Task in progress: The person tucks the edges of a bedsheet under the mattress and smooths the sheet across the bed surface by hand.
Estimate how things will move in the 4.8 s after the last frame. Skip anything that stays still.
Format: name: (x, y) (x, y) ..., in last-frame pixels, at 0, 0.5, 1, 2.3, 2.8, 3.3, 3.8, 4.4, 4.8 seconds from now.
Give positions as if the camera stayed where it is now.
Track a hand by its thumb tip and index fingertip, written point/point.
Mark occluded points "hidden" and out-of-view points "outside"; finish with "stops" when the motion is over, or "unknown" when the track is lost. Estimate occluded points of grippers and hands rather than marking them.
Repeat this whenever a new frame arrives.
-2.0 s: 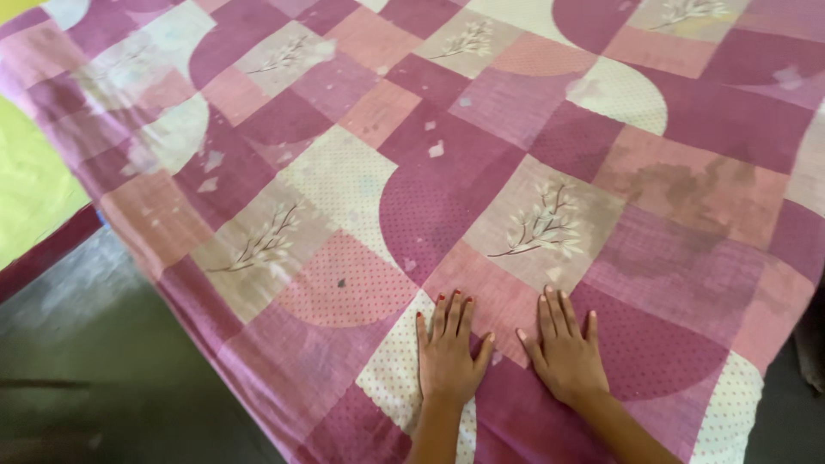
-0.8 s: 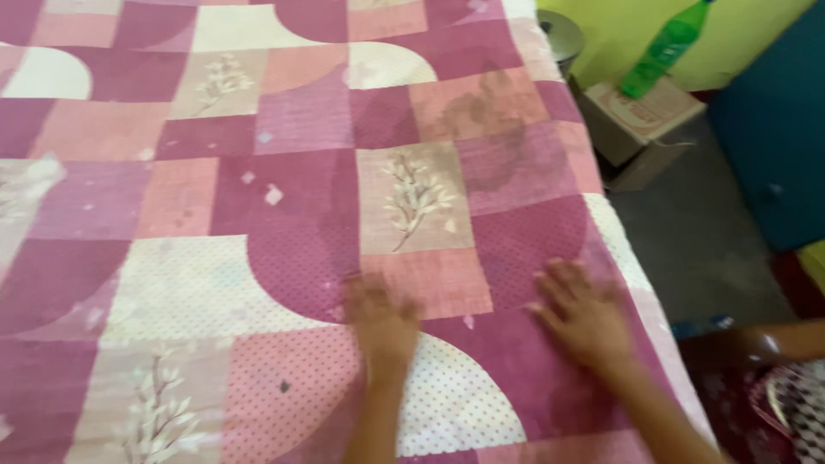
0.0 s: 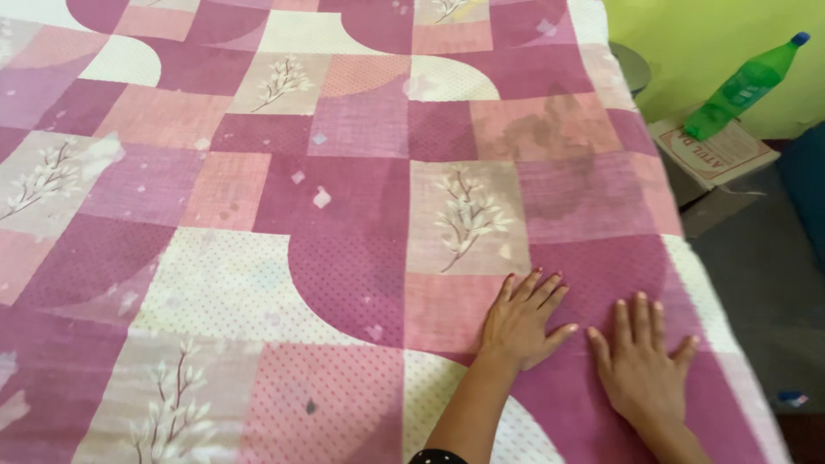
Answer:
pink and purple patchwork bedsheet: (342, 226) (276, 247) (217, 269) (365, 307) (240, 267) (208, 250) (167, 249) (45, 231) outside
left hand: (570, 319)/(555, 276) (319, 268)/(305, 235) (121, 328)/(95, 293) (472, 375)/(475, 327) (303, 344)/(306, 309) (292, 341)/(294, 310) (291, 346)/(294, 310) (90, 302)/(92, 264) outside
right hand: (593, 330)/(620, 297) (378, 266)/(414, 241) (132, 376)/(144, 335) (591, 395)/(637, 366) (315, 344)/(348, 308) (316, 344)/(341, 309) (312, 347)/(340, 310) (144, 288)/(195, 254) (7, 256)/(55, 218)

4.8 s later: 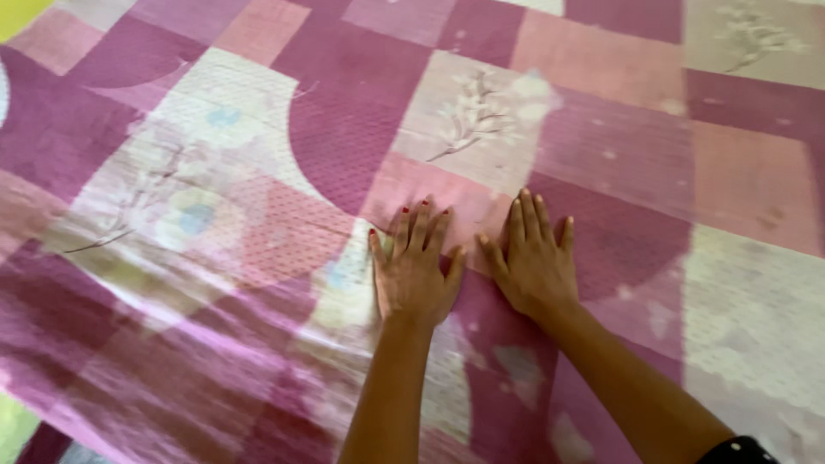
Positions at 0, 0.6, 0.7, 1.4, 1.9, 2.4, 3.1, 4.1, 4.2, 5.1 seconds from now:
pink and purple patchwork bedsheet: (419, 219) (363, 163) (361, 165) (331, 155) (305, 115) (297, 43) (295, 40) (226, 45) (230, 45) (195, 108)
left hand: (463, 251)/(445, 210) (442, 227)/(423, 184) (443, 226)/(424, 180) (428, 237)/(413, 184) (347, 153)/(344, 120) (311, 20)/outside outside (183, 30)/(166, 16) (186, 35)/(170, 24) (178, 118)/(155, 113)
right hand: (485, 240)/(521, 199) (462, 222)/(496, 181) (463, 221)/(496, 181) (452, 238)/(470, 196) (407, 149)/(404, 114) (365, 32)/outside (332, 24)/outside (286, 10)/outside (272, 13)/outside (229, 92)/(230, 65)

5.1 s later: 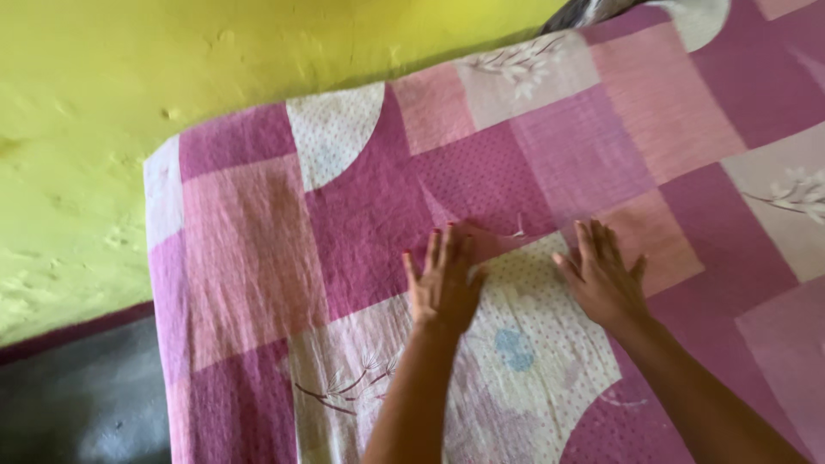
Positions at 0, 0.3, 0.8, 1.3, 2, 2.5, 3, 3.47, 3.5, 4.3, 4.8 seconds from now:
pink and purple patchwork bedsheet: (509, 251) (487, 264) (495, 275) (478, 264) (471, 282) (509, 264) (485, 265) (508, 260) (505, 259) (449, 246) (481, 241)
left hand: (488, 268)/(470, 231) (337, 328)/(306, 283) (328, 310)/(303, 271) (441, 330)/(427, 286) (309, 319)/(286, 281) (475, 335)/(454, 285) (380, 292)/(353, 256) (517, 262)/(500, 226) (514, 262)/(497, 226) (311, 251)/(285, 222) (409, 241)/(395, 205)
right hand: (557, 260)/(585, 222) (432, 281)/(456, 241) (385, 315)/(375, 283) (537, 288)/(583, 260) (346, 310)/(361, 281) (602, 292)/(643, 269) (412, 292)/(430, 254) (613, 252)/(651, 227) (625, 253)/(667, 230) (314, 289)/(321, 253) (504, 221)/(526, 188)

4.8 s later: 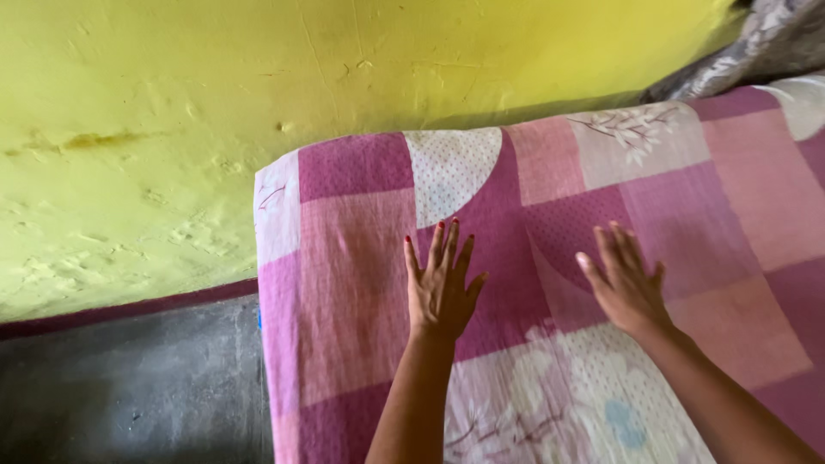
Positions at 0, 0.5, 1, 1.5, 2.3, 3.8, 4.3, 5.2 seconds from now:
pink and purple patchwork bedsheet: (561, 284) (498, 270) (510, 259) (468, 245) (496, 268) (557, 290) (590, 275) (594, 283)
left hand: (488, 278)/(473, 236) (394, 283)/(363, 237) (381, 249)/(352, 211) (409, 219)/(394, 173) (290, 286)/(238, 266) (473, 279)/(452, 238) (539, 307)/(523, 261) (586, 344)/(556, 298)
right hand: (584, 264)/(604, 230) (403, 288)/(429, 237) (472, 236)/(475, 203) (461, 193)/(497, 158) (390, 307)/(382, 263) (535, 306)/(548, 260) (622, 361)/(631, 335) (632, 308)/(648, 277)

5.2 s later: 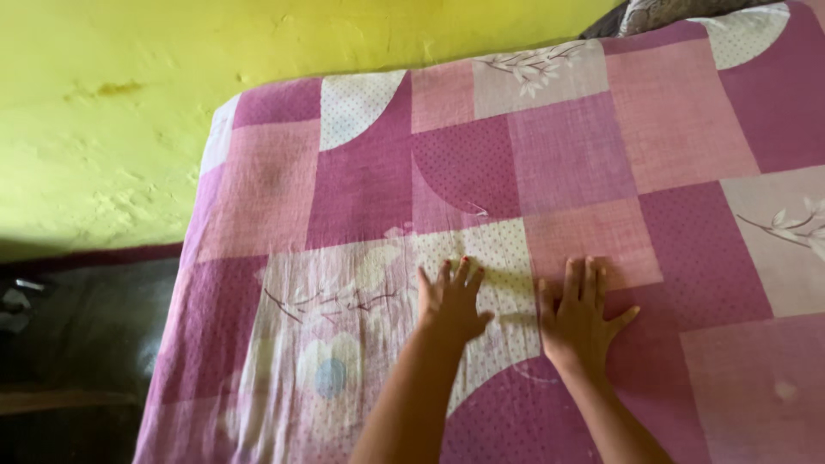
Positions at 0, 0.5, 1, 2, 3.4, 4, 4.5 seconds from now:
pink and purple patchwork bedsheet: (516, 251) (483, 256) (418, 306) (435, 327) (411, 383) (510, 435) (602, 439)
left hand: (496, 314)/(481, 265) (478, 313)/(466, 268) (229, 389)/(216, 344) (319, 423)/(318, 368) outside/(184, 430) (337, 408)/(332, 359) (451, 437)/(421, 377)
right hand: (546, 279)/(581, 254) (557, 290)/(605, 264) (230, 402)/(269, 332) (446, 401)/(490, 361) (292, 446)/(333, 387) outside/(372, 431) outside

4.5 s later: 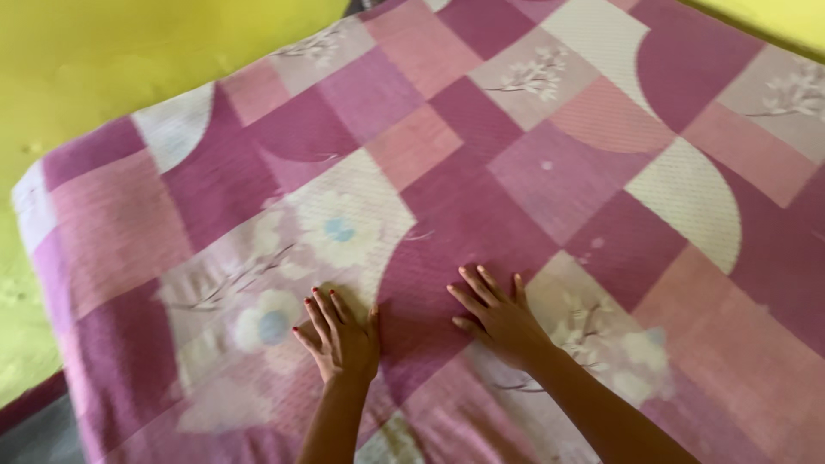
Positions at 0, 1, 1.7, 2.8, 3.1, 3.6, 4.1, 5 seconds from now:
pink and purple patchwork bedsheet: (451, 238) (708, 260) (781, 269) outside outside outside outside hidden
left hand: (375, 309)/(333, 288) outside (722, 290)/(681, 254) outside outside outside outside unknown
right hand: (455, 320)/(452, 281) outside (749, 337)/(748, 300) outside outside outside outside unknown

